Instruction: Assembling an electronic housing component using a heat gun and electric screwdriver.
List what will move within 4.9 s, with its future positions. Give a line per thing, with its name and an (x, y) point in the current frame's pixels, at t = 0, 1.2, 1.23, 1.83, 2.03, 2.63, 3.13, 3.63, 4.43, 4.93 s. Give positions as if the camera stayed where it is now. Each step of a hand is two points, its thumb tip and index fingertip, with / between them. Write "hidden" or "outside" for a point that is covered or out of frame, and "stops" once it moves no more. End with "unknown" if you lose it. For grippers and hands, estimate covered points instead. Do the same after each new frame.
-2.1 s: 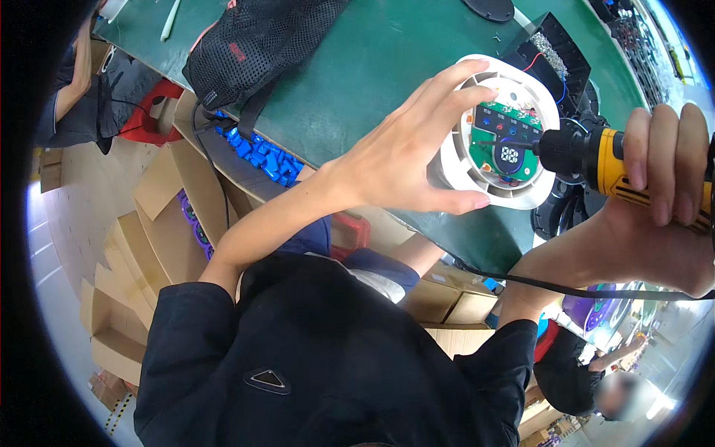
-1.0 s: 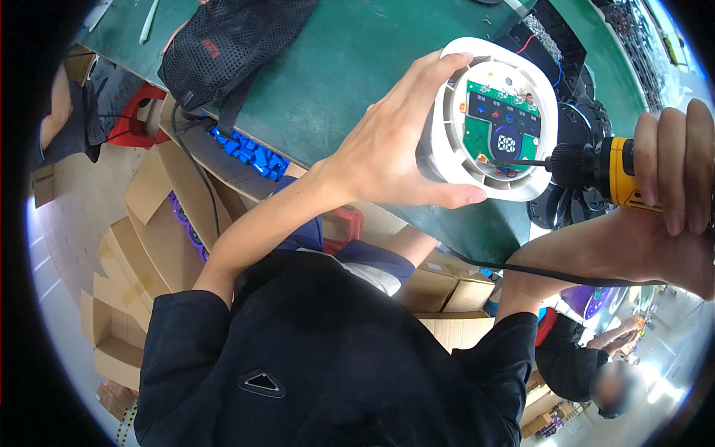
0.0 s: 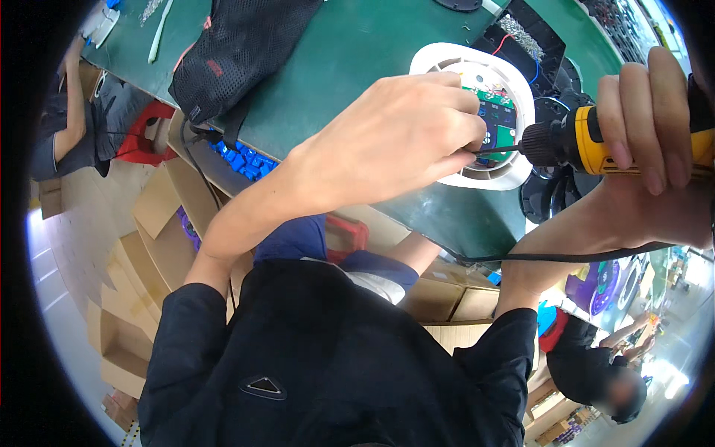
white plastic fan housing: (474, 115) (474, 115) (474, 115) (436, 144) (437, 140) (430, 224) (430, 224) (431, 212) (429, 177) (433, 190)
yellow electric screwdriver: (609, 141) (676, 296) (672, 304) (588, 229) stops
green circuit board with display: (495, 125) (475, 127) (476, 130) (467, 104) (463, 95) (459, 101) (446, 78) (427, 63) (428, 49) (437, 59)
left hand: (458, 160)/(462, 143) (486, 111)/(497, 113) (485, 108)/(495, 111) (483, 101)/(505, 79) (505, 37)/(527, 31) (479, 99)/(501, 70) (475, 72)/(503, 42) (460, 58)/(479, 41) (455, 36)/(461, 15) (461, 51)/(471, 27)

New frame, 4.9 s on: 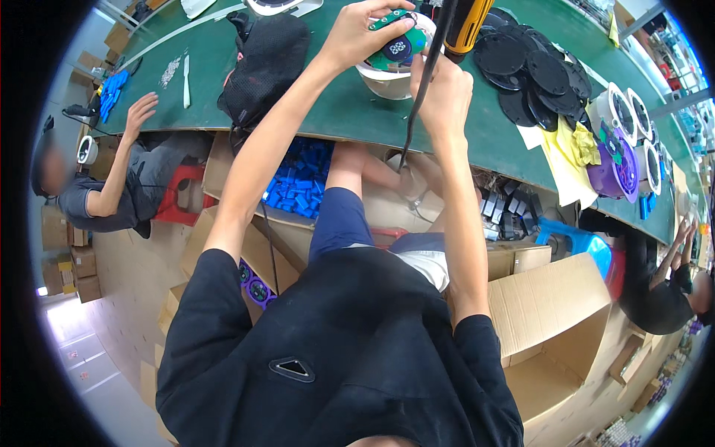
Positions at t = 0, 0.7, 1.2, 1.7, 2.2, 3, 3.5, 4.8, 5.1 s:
green circuit board with display: (395, 40) (397, 31) (392, 31) (391, 33) (390, 37) (390, 39) (382, 30) (383, 40) (383, 40)
blue battery pack: (423, 76) (423, 76) (423, 76) (423, 76) hidden hidden (402, 55) (310, 200) hidden
left hand: (406, 28)/(407, 12) (411, 15)/outside (408, 13)/outside (395, 16)/outside (392, 16)/outside (383, 16)/outside (384, 9)/(390, 1) (295, 199)/(298, 191) (368, 101)/(381, 60)
right hand: (416, 58)/(418, 58) (416, 46)/(411, 49) (418, 48)/(410, 50) (417, 46)/(411, 53) (414, 44)/(408, 55) (416, 46)/(414, 45) (428, 50)/(425, 48) (324, 210)/(315, 198) (481, 172)/(482, 163)

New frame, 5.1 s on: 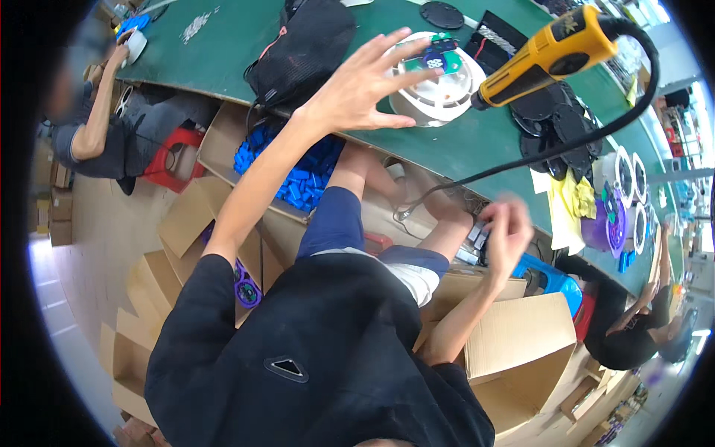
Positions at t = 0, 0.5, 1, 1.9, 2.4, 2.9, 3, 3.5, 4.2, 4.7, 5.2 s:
white plastic fan housing: (435, 85) (415, 46) (416, 50) (426, 77) (427, 78) (427, 81) (429, 81) (422, 60) (414, 46) (421, 59) (422, 61)
yellow electric screwdriver: (545, 58) (549, 38) (541, 45) (501, 25) (502, 26) (478, 19) (486, 18) (561, 23) (556, 9) (506, 15) (503, 15)
left hand: (404, 114)/(431, 79) (382, 22)/(391, 31) (388, 46)/(382, 47) (453, 36)/(449, 31) (452, 36)/(449, 29) (455, 39)/(453, 28) (456, 39)/(454, 28) (442, 51)/(454, 40) (442, 74)/(455, 55) (429, 63)/(450, 31) (436, 65)/(455, 34)
right hand: (489, 205)/(492, 197) (502, 42)/(546, 18) (549, 26)/(529, 12) outside outside outside outside outside outside outside outside

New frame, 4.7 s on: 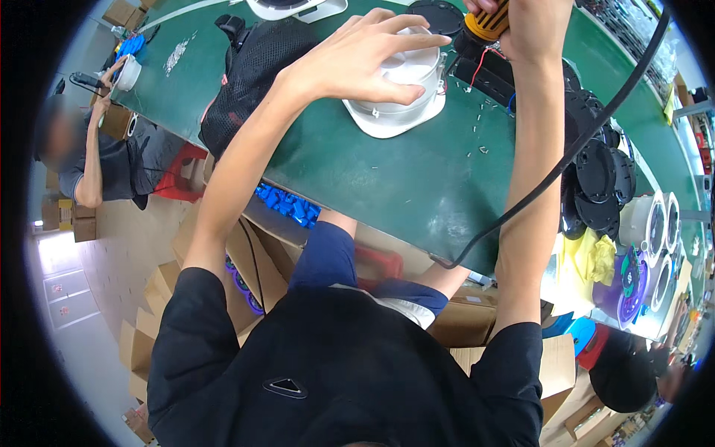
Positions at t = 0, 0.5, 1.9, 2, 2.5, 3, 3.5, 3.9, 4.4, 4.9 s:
white plastic fan housing: (397, 84) (398, 85) (381, 81) (380, 77) (375, 71) (385, 84) (385, 86) (386, 84) (377, 74) (374, 73)
yellow electric screwdriver: (494, 19) (495, 19) (525, 11) (516, 15) (521, 20) (475, 25) (465, 30) (464, 29) (523, 17) (524, 14)
left hand: (406, 89)/(436, 40) (416, 90)/(444, 42) (393, 91)/(427, 64) (408, 92)/(428, 72) (431, 90)/(450, 64) (381, 92)/(420, 32) (385, 95)/(420, 35) (387, 95)/(420, 34) (417, 90)/(428, 78) (428, 69)/(431, 30)

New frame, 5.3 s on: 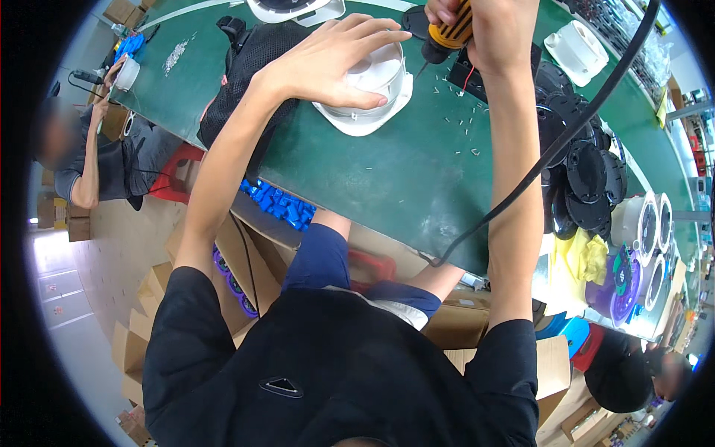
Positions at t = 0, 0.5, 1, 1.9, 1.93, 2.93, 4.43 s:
white plastic fan housing: (366, 80) (366, 82) (365, 83) (352, 86) (352, 86) (335, 83) (548, 21)
yellow electric screwdriver: (454, 25) (443, 25) (432, 29) (492, 21) (493, 23) (550, 13) (632, 169)
left hand: (373, 96)/(403, 34) (373, 95)/(402, 35) (375, 95)/(400, 37) (359, 96)/(368, 38) (357, 93)/(354, 33) (326, 142)/(318, 142) (555, 102)/(570, 91)
right hand: outside outside outside outside outside outside (676, 65)/(660, 60)

